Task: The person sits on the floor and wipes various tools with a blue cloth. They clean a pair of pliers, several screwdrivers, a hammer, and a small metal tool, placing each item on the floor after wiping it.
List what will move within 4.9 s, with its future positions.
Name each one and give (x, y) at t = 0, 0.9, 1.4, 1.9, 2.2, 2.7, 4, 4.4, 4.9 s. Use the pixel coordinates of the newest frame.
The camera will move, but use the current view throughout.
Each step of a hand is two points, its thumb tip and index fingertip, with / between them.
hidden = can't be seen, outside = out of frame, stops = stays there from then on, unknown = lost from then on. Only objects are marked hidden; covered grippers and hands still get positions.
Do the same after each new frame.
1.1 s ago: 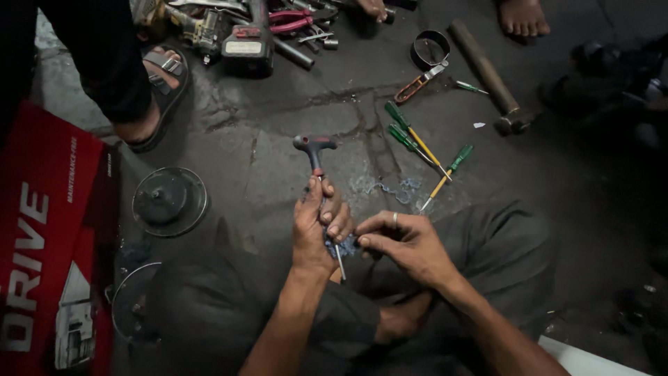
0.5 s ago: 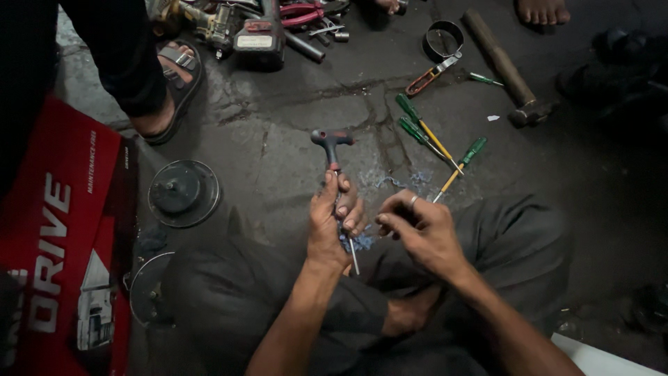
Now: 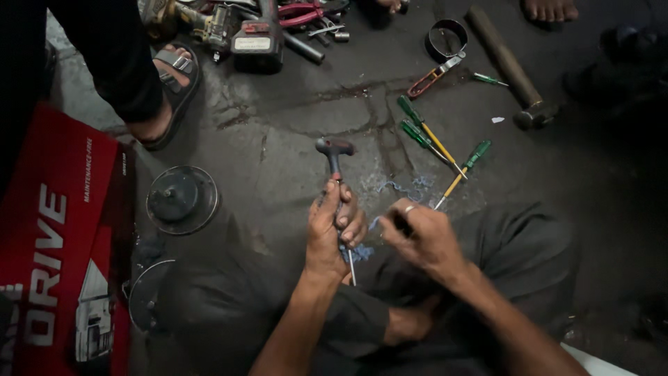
T-handle hex key with black and red grip: (339, 201) (233, 195) (259, 190) (376, 197) (487, 73) (470, 82) stops
blue cloth rag: (353, 249) (256, 217) (267, 199) (362, 200) (383, 214) (354, 195) (358, 195) (355, 196) (350, 204)
small green tester screwdriver: (488, 79) (488, 79) (445, 106) (421, 114) (421, 114) (421, 114) hidden hidden hidden
bunch of green-handled screwdrivers: (440, 149) (440, 149) (440, 149) (440, 149) (440, 149) (440, 149) (423, 130) (417, 104) (425, 79)
left hand: (330, 184)/(345, 197) (234, 163)/(248, 178) (265, 161)/(273, 172) (377, 190)/(382, 196) (397, 200)/(399, 211) (367, 184)/(368, 198) (368, 181)/(367, 194) (366, 182)/(370, 195) (319, 167)/(351, 165)
right hand: (385, 219)/(394, 213) (453, 126)/(443, 116) (453, 109)/(457, 96) (370, 159)/(364, 147) (475, 42)/(493, 28) (483, 81)/(494, 69) (418, 143)/(424, 114) (422, 117)/(423, 91) (378, 134)/(373, 91)

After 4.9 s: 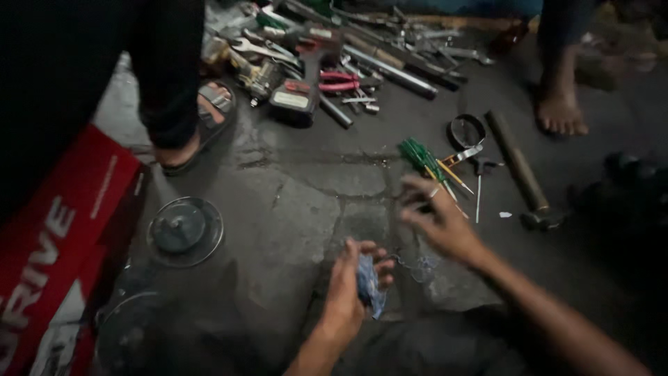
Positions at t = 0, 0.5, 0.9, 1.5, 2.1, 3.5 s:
blue cloth rag: (368, 284) (421, 365) outside (546, 289) (580, 373) hidden
left hand: (345, 242)/(373, 244) (380, 348)/(441, 330) outside (353, 191)/(347, 174) (344, 164)/(333, 154) (432, 330)/(457, 302)
right hand: (404, 219)/(406, 179) (407, 310)/(387, 277) outside (519, 304)/(505, 295) (563, 375)/(536, 364) (456, 255)/(455, 246)

